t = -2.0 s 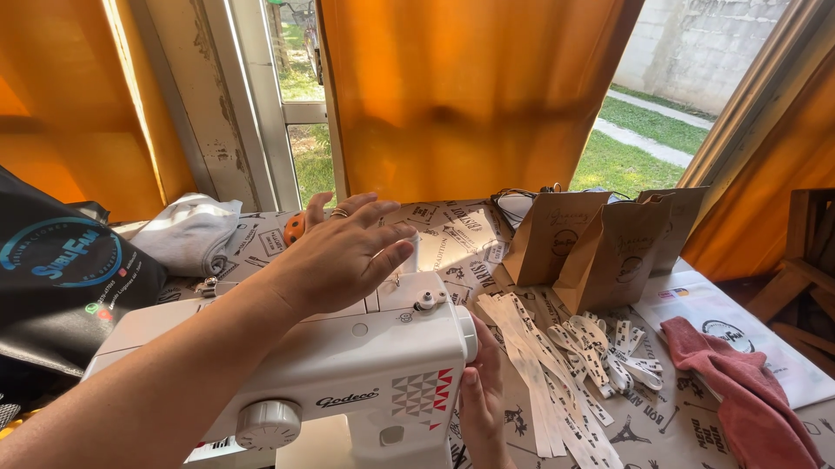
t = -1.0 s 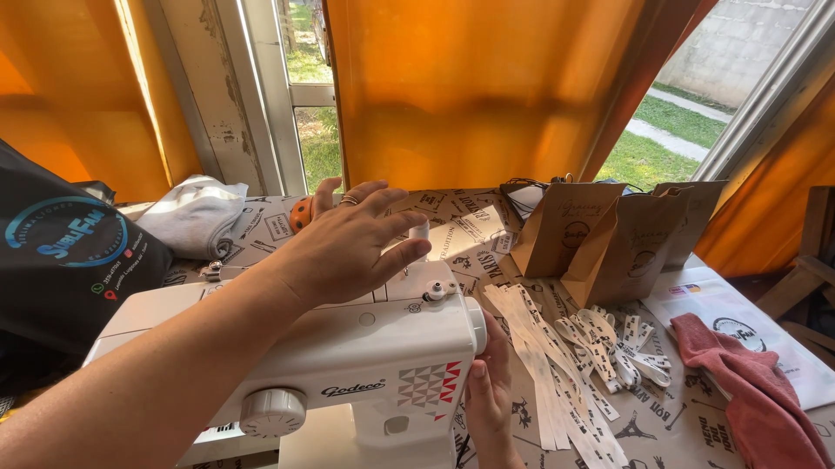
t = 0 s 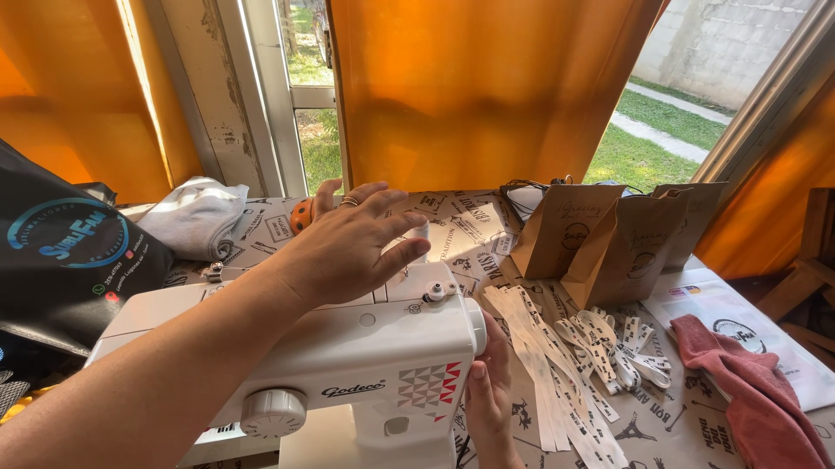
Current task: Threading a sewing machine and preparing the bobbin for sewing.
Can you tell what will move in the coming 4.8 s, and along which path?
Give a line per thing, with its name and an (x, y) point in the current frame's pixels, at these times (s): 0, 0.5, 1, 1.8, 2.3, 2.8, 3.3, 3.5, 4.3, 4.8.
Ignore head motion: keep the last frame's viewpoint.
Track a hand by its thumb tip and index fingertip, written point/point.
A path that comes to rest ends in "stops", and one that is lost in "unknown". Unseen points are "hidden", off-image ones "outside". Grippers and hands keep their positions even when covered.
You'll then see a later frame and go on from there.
small bobbin with white thread: (436, 290) (436, 290) (436, 290) (436, 290) (436, 290) (436, 290) (436, 290) (436, 290) (434, 288) (386, 235)
left hand: (424, 244)/(426, 227) (424, 243)/(427, 224) (425, 242)/(427, 227) (424, 242)/(426, 223) (425, 242)/(427, 223) (426, 241)/(427, 226) (424, 242)/(426, 221) (425, 253)/(434, 224) (433, 297)/(436, 290) (385, 250)/(389, 236)
right hand: (480, 364)/(481, 316) (480, 365)/(481, 315) (481, 363)/(482, 316) (481, 363)/(482, 315) (480, 364)/(482, 316) (480, 363)/(480, 316) (480, 364)/(479, 315) (477, 365)/(476, 316) (485, 414)/(520, 376) outside

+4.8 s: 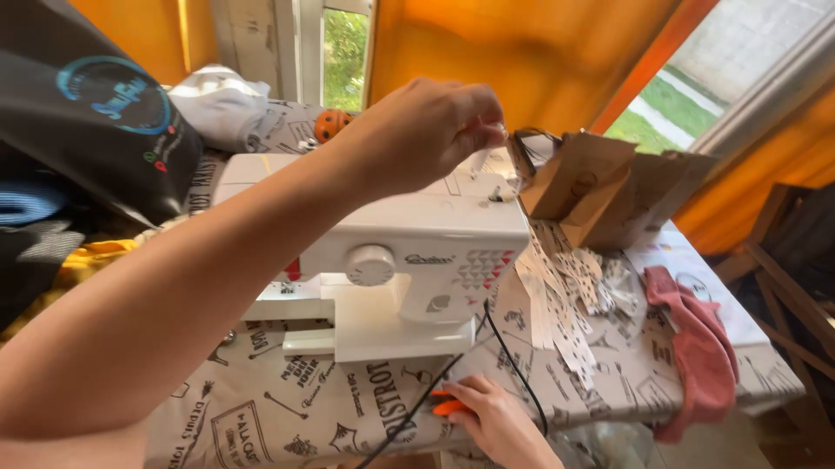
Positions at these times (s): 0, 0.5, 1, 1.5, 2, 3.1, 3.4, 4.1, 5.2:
small bobbin with white thread: (498, 132) (378, 111) (336, 121) (210, 252) (296, 416) (249, 366) (247, 369) (256, 369) hidden
metal bobbin case: hidden hidden hidden hidden (205, 343) (257, 373) (255, 372) (262, 371) (264, 385)
orange thread snips: (447, 405) (483, 326) (380, 162) (455, 382) (479, 395) stops
left hand: (499, 143)/(493, 135) (364, 126)/(374, 108) (323, 132)/(346, 111) (198, 276)/(225, 242) (289, 424)/(305, 399) (242, 376)/(256, 353) (256, 386)/(262, 359) (254, 383)/(260, 356) (271, 403)/(267, 374)
right hand: (451, 416)/(441, 390) (470, 303)/(466, 324) (358, 176)/(376, 125) (441, 385)/(436, 365) (353, 432)/(360, 389) (258, 384)/(256, 361) (254, 382)/(244, 365) (269, 377)/(261, 364) (276, 368)/(268, 364)

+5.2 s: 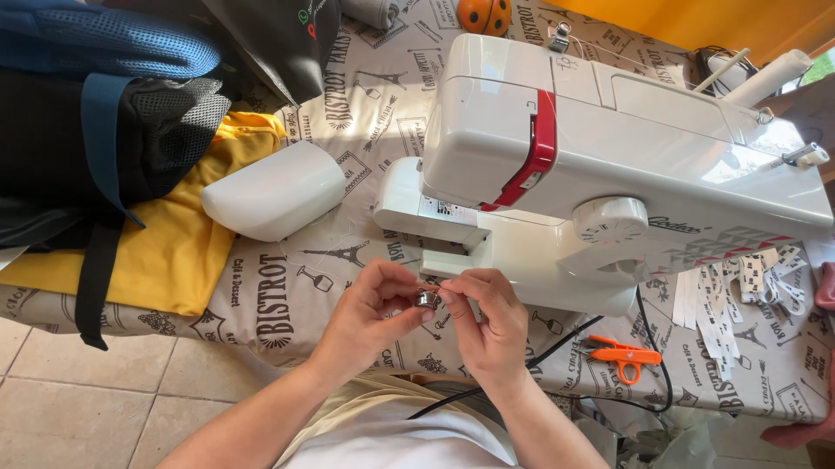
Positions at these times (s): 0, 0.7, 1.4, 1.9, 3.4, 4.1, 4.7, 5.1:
metal bobbin case: (427, 298) (432, 299) (426, 306) (445, 323) (393, 266) (435, 230) stops
left hand: (430, 317)/(426, 286) (422, 308)/(428, 288) (427, 314)/(434, 298) (441, 335)/(443, 308) (388, 274)/(386, 278) (432, 234)/(431, 234) stops
right hand: (451, 288)/(447, 283) (459, 285)/(454, 284) (432, 347)/(442, 333) (473, 332)/(456, 322) (394, 283)/(393, 257) (415, 299)/(420, 270) stops

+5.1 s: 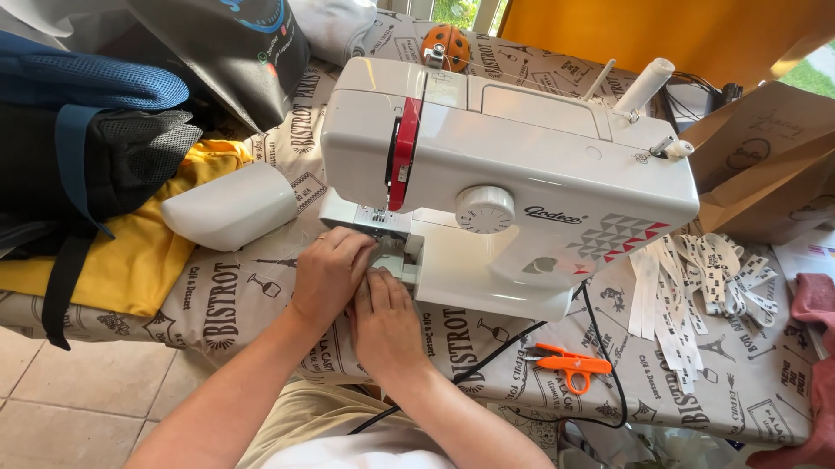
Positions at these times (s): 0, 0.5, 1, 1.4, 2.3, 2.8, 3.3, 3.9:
white thread strand: hidden hidden hidden hidden hidden (585, 24) outside (401, 33)
left hand: (370, 245)/(370, 244) (374, 238)/(369, 239) (373, 239)/(366, 238) (342, 273)/(348, 262) (484, 66)/(485, 19) outside outside (361, 12)/(359, 25)
right hand: (355, 311)/(359, 280) (358, 311)/(363, 285) (364, 313)/(364, 287) (349, 312)/(358, 275) (700, 65)/(704, 53) (646, 65)/(650, 87) (663, 77)/(633, 75) (478, 46)/(452, 56)

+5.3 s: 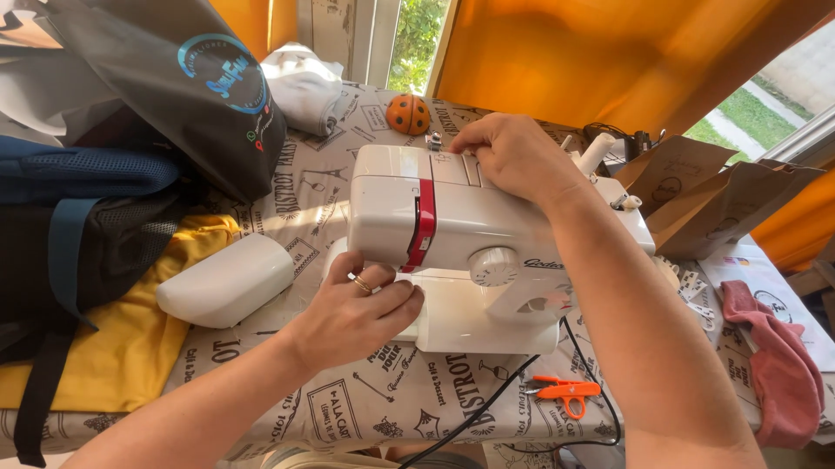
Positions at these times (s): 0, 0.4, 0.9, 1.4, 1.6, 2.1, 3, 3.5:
white thread strand: (425, 267) (408, 273) (408, 255) (427, 168) (410, 182) (397, 280) (391, 275) hidden
left hand: (410, 292)/(415, 298) (381, 282)/(394, 284) (382, 257)/(393, 264) (407, 166)/(400, 177) (394, 184)/(383, 198) (391, 294)/(388, 289) (381, 276)/(374, 278) (373, 265)/(365, 267)
right hand: (480, 143)/(452, 151) (481, 144)/(452, 154) (491, 138)/(468, 130) (651, 200)/(644, 180) (695, 222)/(695, 205) (510, 320)/(515, 307) (412, 274)/(417, 290) (414, 276)/(408, 288)

